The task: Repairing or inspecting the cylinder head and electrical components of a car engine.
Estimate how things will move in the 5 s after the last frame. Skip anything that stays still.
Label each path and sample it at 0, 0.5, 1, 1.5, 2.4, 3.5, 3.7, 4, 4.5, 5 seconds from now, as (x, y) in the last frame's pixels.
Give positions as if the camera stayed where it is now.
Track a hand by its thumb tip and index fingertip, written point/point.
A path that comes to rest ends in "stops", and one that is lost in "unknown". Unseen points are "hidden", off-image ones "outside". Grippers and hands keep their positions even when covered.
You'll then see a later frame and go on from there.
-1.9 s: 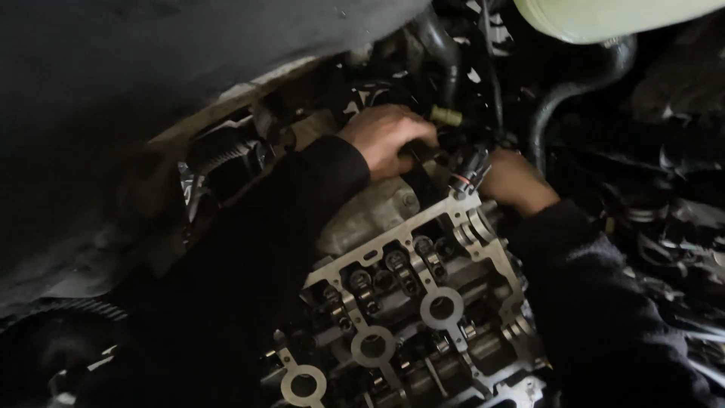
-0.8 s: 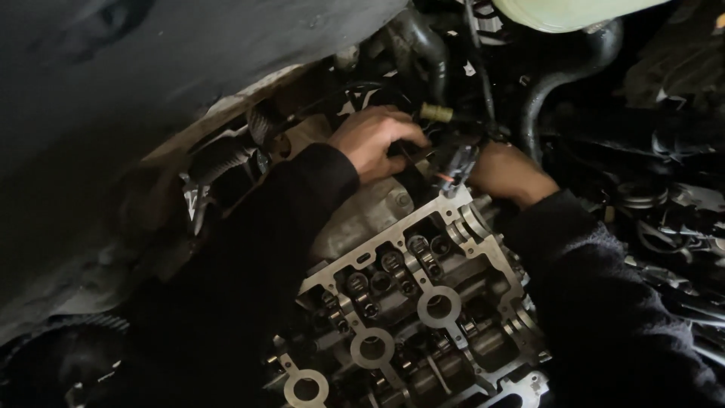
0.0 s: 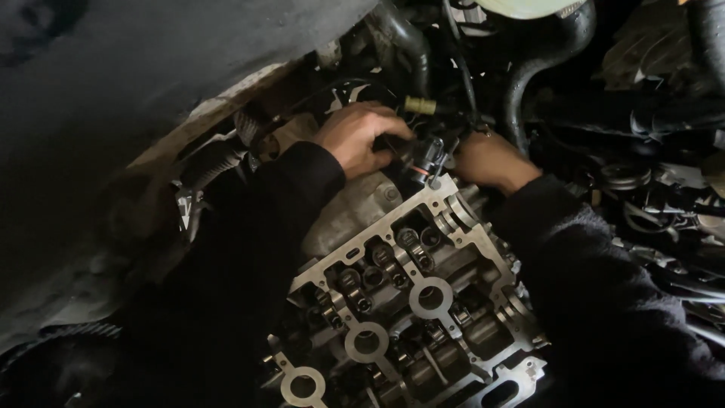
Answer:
left hand: (392, 159)/(407, 140) (386, 160)/(407, 138) (388, 160)/(407, 141) (388, 162)/(407, 141) (398, 162)/(412, 137) (393, 135)/(393, 127) (389, 141)/(392, 123) (381, 118)/(386, 117) (382, 121)/(383, 123) (374, 126)/(381, 120)

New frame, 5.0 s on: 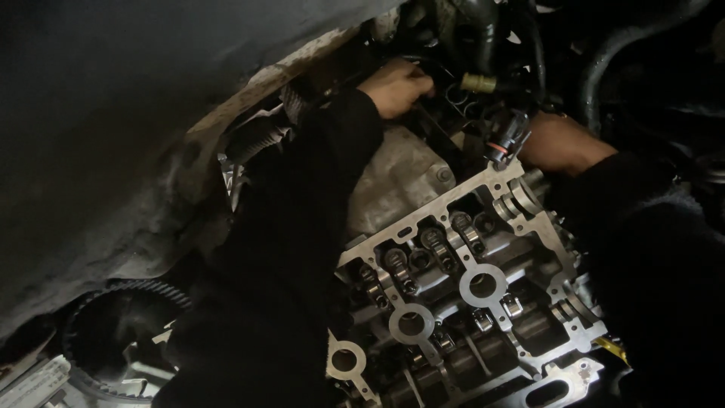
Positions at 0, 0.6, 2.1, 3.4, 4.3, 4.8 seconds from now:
left hand: (423, 94)/(431, 88) (429, 92)/(444, 87) (421, 61)/(430, 25) (436, 96)/(450, 83) (426, 42)/(429, 32) (433, 117)/(429, 88)
right hand: (502, 142)/(505, 129) (517, 144)/(521, 142) (526, 149)/(521, 139) (498, 146)/(495, 127) (498, 144)/(506, 136) (497, 149)/(487, 126)

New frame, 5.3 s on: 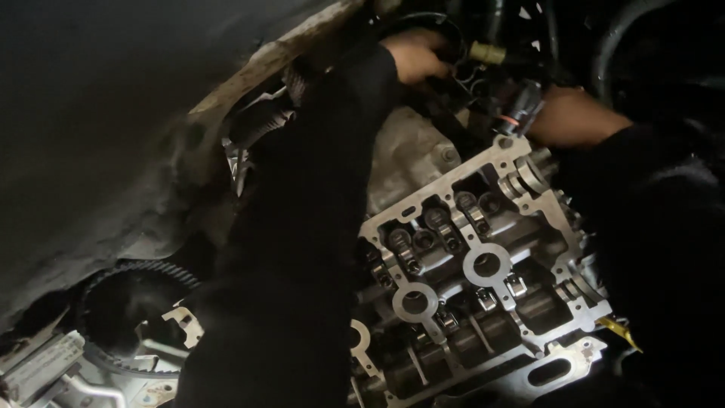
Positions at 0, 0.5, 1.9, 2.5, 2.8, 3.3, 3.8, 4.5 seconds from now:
left hand: (445, 66)/(448, 41) (459, 49)/(453, 26) (443, 66)/(433, 74) (438, 75)/(435, 73) (440, 77)/(429, 80) (437, 73)/(435, 74) (445, 26)/(435, 49) (469, 37)/(470, 38)
right hand: (521, 118)/(522, 113) (530, 100)/(529, 97) (448, 57)/(440, 29) (443, 36)/(443, 15) (440, 41)/(436, 19) (440, 50)/(438, 32) (444, 52)/(440, 26) (447, 55)/(456, 22)

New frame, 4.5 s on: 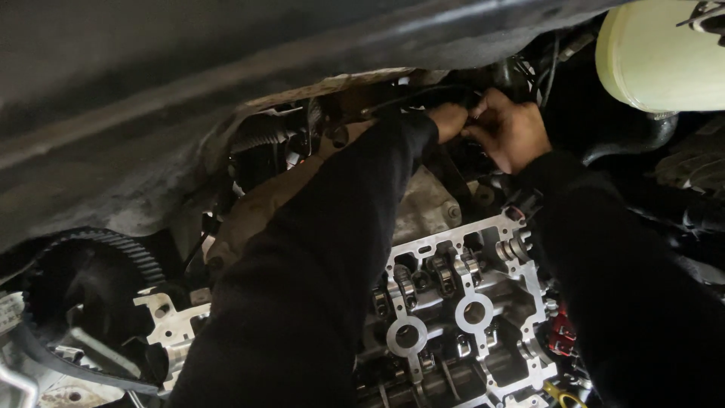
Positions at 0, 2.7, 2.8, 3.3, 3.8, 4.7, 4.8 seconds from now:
black electrical connector with orange seal: (522, 206) (522, 206) (522, 206) (522, 206) (522, 206) (530, 220) (521, 218)
left hand: (462, 125)/(462, 126) (474, 151)/(472, 163) (475, 151)/(475, 163) (494, 172)/(484, 166) (491, 178)/(467, 177) (482, 201)/(478, 181) (478, 202)/(475, 182)
right hand: (467, 132)/(482, 111) (511, 302)/(535, 281) (512, 307)/(537, 284) (564, 249)/(559, 234) (538, 226)/(528, 218) (525, 228)/(504, 211) (516, 233)/(493, 215)

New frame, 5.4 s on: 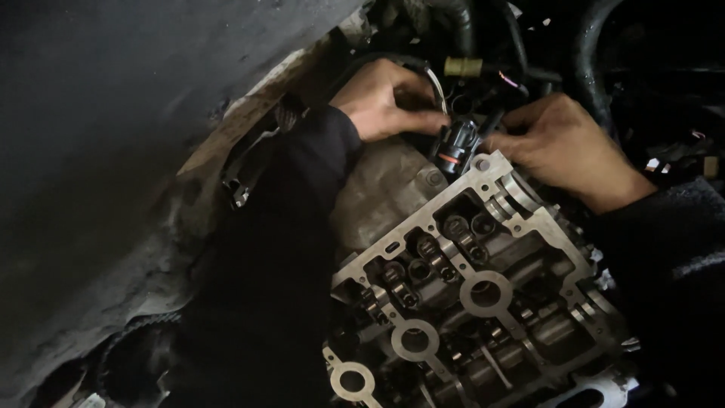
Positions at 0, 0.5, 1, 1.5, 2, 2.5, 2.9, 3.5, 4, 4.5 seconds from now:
black electrical connector with orange seal: (455, 146) (443, 119) (448, 124) (446, 128) (469, 130) (428, 140) (428, 140) (428, 140) (428, 140) hidden
left hand: (439, 132)/(431, 109) (434, 121)/(442, 109) (434, 136)/(447, 111) (440, 135)/(446, 111) (438, 131)/(444, 90) (545, 112)/(578, 91) (389, 60)/(412, 64) (410, 91)/(397, 90) (399, 119)/(391, 105) outside
right hand: (485, 141)/(503, 142) (464, 135)/(482, 139) (468, 141)/(498, 151) (470, 145)/(498, 143) (484, 127)/(484, 140) (417, 124)/(420, 120) (445, 118)/(458, 118) (493, 119)/(498, 118) (500, 110)/(505, 109) (482, 61)/(489, 49)

